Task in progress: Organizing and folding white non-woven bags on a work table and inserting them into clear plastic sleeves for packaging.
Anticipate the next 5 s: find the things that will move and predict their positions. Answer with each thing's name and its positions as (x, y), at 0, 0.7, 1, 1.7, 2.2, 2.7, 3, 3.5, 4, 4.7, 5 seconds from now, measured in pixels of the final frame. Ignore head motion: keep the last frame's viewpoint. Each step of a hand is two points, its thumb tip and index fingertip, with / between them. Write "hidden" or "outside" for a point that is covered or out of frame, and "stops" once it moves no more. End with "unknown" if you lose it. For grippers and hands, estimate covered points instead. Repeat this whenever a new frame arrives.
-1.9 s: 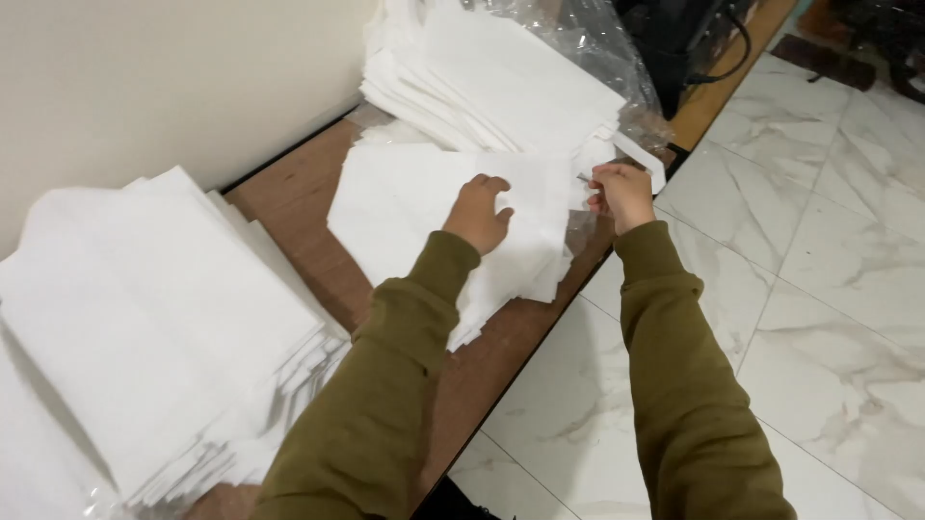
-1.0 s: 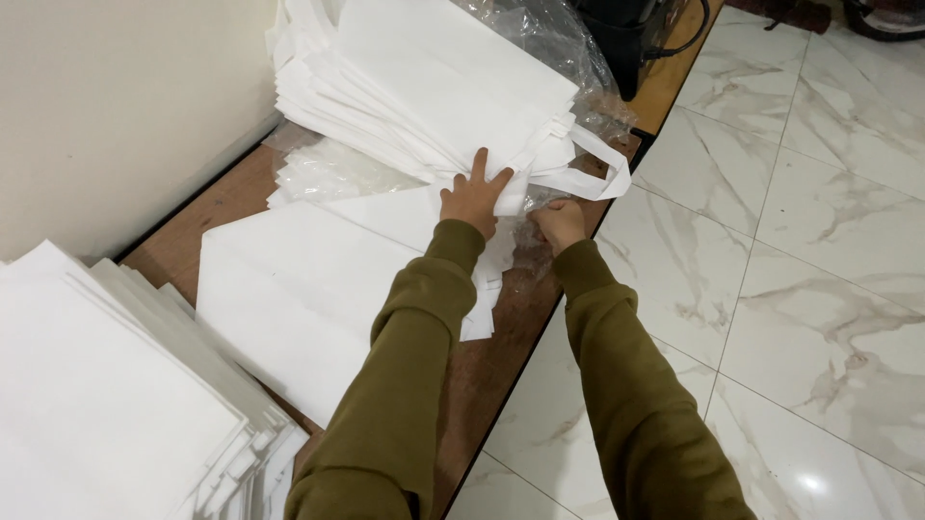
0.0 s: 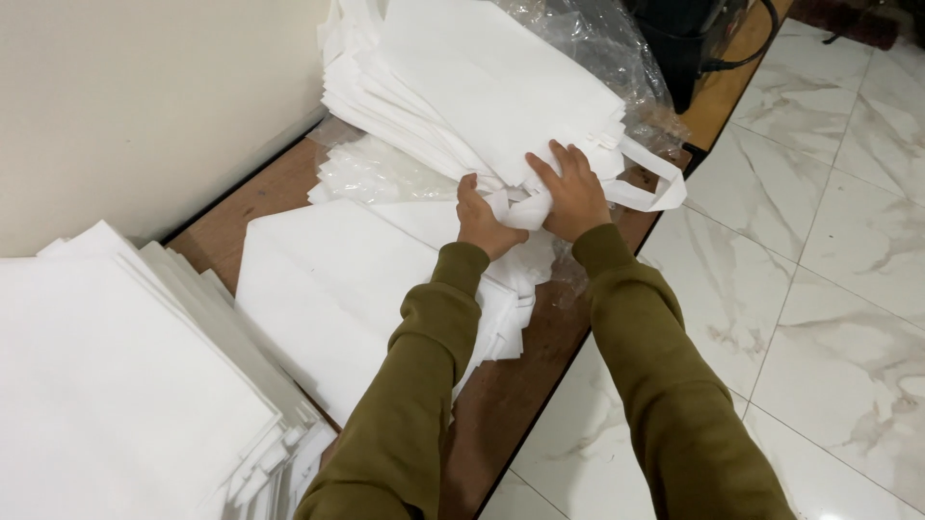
clear plastic sleeve: hidden hidden hidden hidden hidden hidden hidden (427, 181) (430, 177) (446, 218) (443, 215)
left hand: (525, 240)/(473, 183) (491, 187)/(483, 184) (481, 188)/(480, 183) (472, 181)/(477, 168) (479, 197)/(474, 170) (492, 209)/(474, 169) (492, 215)/(474, 175) (504, 214)/(507, 215) (494, 173)/(484, 179) (468, 209)/(462, 234) (451, 211)/(393, 200)
right hand: (545, 206)/(528, 154) (544, 202)/(533, 156) (534, 191)/(539, 155) (514, 193)/(528, 139) (529, 191)/(527, 137) (525, 181)/(530, 141) (517, 186)/(508, 130) (528, 169)/(500, 125) (522, 153)/(499, 115) (510, 192)/(484, 148) (502, 210)/(476, 148)

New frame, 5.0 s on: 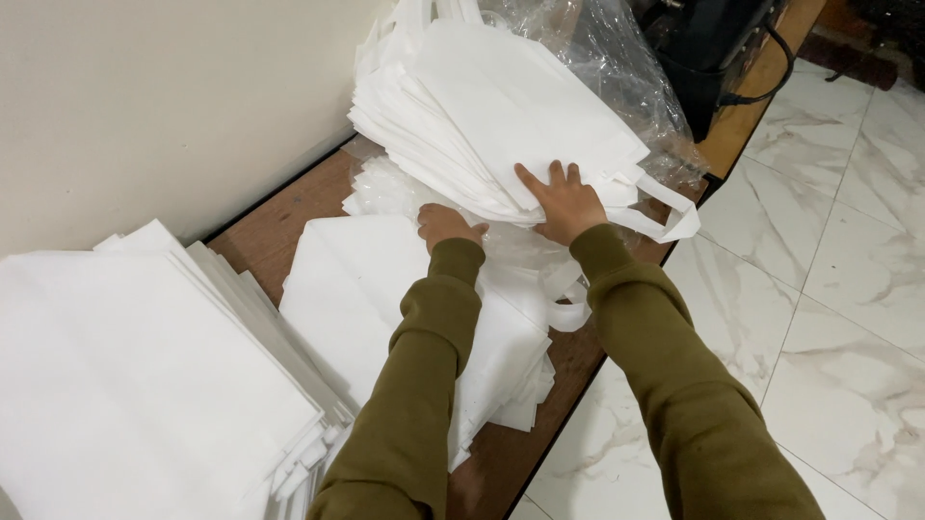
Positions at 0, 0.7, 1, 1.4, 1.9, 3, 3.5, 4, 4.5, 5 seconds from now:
clear plastic sleeve: (477, 228) (487, 231) (471, 257) (458, 250) (458, 257) (298, 230) (347, 257) (354, 256) (353, 255) (328, 264)
left hand: (485, 225)/(430, 212) (456, 207)/(444, 210) (453, 312)/(441, 314) (400, 224)/(373, 272) (425, 273)/(416, 251) (362, 318)/(312, 310) (390, 281)/(402, 279) (538, 253)/(492, 243) (519, 271)/(479, 249) (491, 239)/(475, 233)
right hand: (538, 226)/(517, 167) (541, 203)/(523, 156) (538, 219)/(516, 170) (500, 240)/(508, 204) (470, 280)/(472, 275) (505, 257)/(565, 213) (527, 260)/(543, 209) (519, 269)/(537, 237) (532, 268)/(544, 243) (556, 275)/(550, 266)

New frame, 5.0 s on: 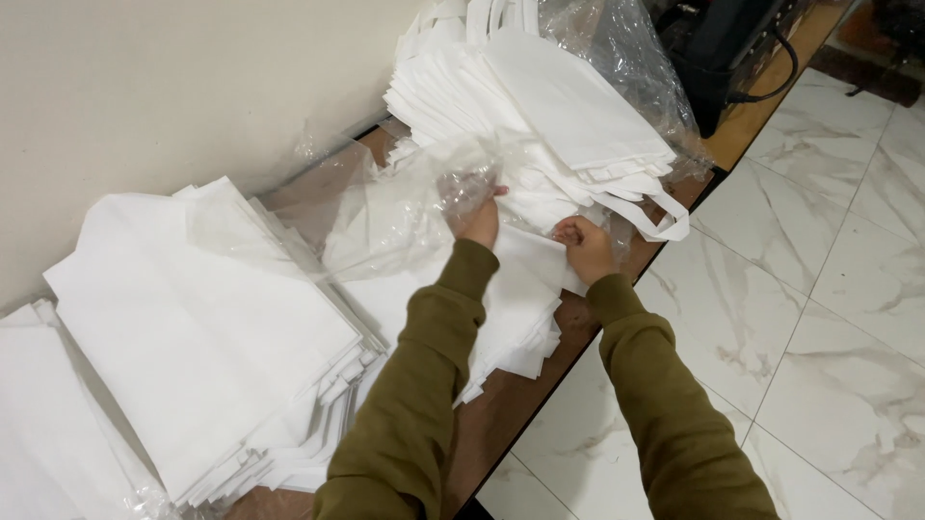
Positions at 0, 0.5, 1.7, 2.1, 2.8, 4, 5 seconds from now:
clear plastic sleeve: (369, 209) (369, 228) outside outside outside outside outside
left hand: (508, 196)/(494, 191) (458, 281)/(444, 259) outside outside outside outside outside
right hand: (563, 238)/(558, 229) (555, 160)/(494, 180) (41, 407)/(71, 317) (104, 484)/(3, 425) (89, 476)/(63, 474) (80, 497)/outside outside

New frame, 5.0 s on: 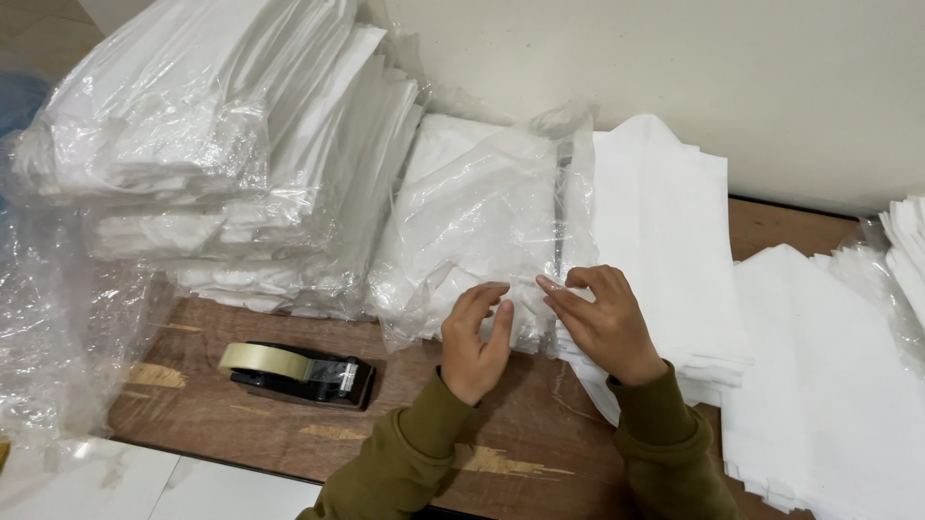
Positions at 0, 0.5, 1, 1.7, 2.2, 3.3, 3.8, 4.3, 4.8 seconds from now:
clear plastic sleeve: (488, 234) (485, 234) (487, 235) (488, 236) (486, 235) (499, 235) (554, 178) (498, 157) (504, 165)
left hand: (507, 301)/(508, 286) (512, 292)/(513, 292) (521, 310)/(521, 311) (510, 309)/(510, 305) (509, 315)/(511, 316) (486, 326)/(470, 262) (546, 233)/(531, 246) (481, 293)/(470, 240) (466, 306)/(489, 245)
right hand: (552, 298)/(541, 288) (550, 298)/(528, 296) (562, 290)/(526, 278) (527, 310)/(520, 297) (520, 301)/(535, 302) (606, 289)/(584, 262) (707, 234)/(775, 207) (609, 287)/(612, 243) (566, 331)/(529, 300)

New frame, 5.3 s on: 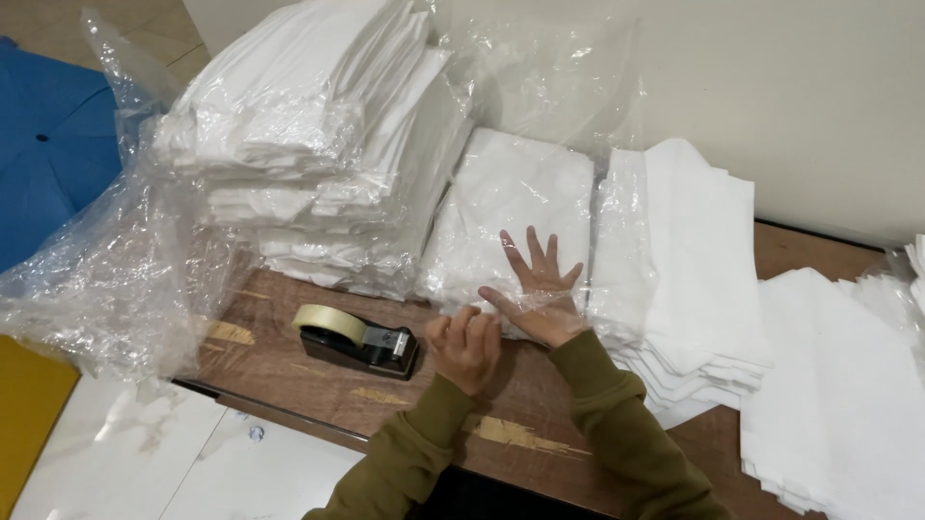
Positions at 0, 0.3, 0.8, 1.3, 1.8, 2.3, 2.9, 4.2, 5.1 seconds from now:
clear plastic sleeve: (542, 181) (533, 175) (520, 162) (548, 168) (559, 150) (588, 173) (588, 199) (605, 218) (611, 231)
folded white non-woven bag: (682, 253) (682, 253) (682, 253) (682, 253) (682, 253) (685, 254) (703, 273) (832, 517) (713, 427)
left hand: (492, 317)/(486, 317) (453, 304)/(467, 307) (429, 295)/(447, 315) (451, 288)/(488, 269) (482, 286)/(513, 242) (514, 292)/(542, 251) (551, 318)/(566, 258) (581, 317)/(634, 253) (565, 356)/(645, 311)
right hand: (478, 290)/(500, 237) (478, 288)/(498, 234) (474, 293)/(502, 211) (535, 227)/(641, 168) (557, 370)/(529, 342) (727, 330)/(760, 347) (818, 365)/(802, 371) outside (801, 509)/(835, 489)

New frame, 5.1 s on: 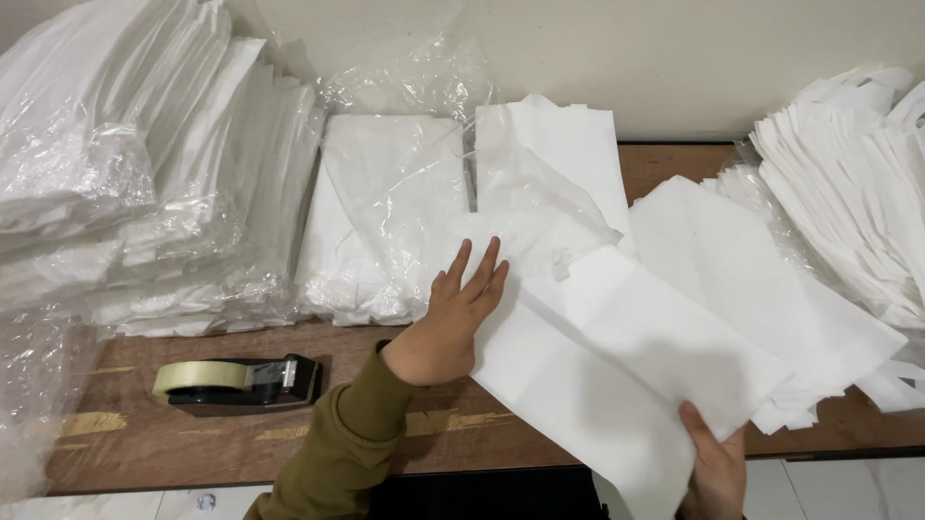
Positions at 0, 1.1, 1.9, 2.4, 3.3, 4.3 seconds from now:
clear plastic sleeve: (455, 195) (476, 225) (471, 256) (438, 220) (444, 214) (411, 204)
folded white non-woven bag: (607, 354) (433, 195) (449, 218) (417, 182) (424, 193) (400, 196)
left hand: (449, 332)/(508, 266) (480, 383)/(540, 314) (346, 247)/(337, 259) (323, 228)/(304, 227) (488, 365)/(512, 349) (417, 322)/(453, 290)
right hand: (687, 405)/(714, 376) (479, 216)/(542, 225) (504, 269)/(559, 270) (455, 241)/(505, 247) (477, 235)/(482, 221) (430, 242)/(466, 192)

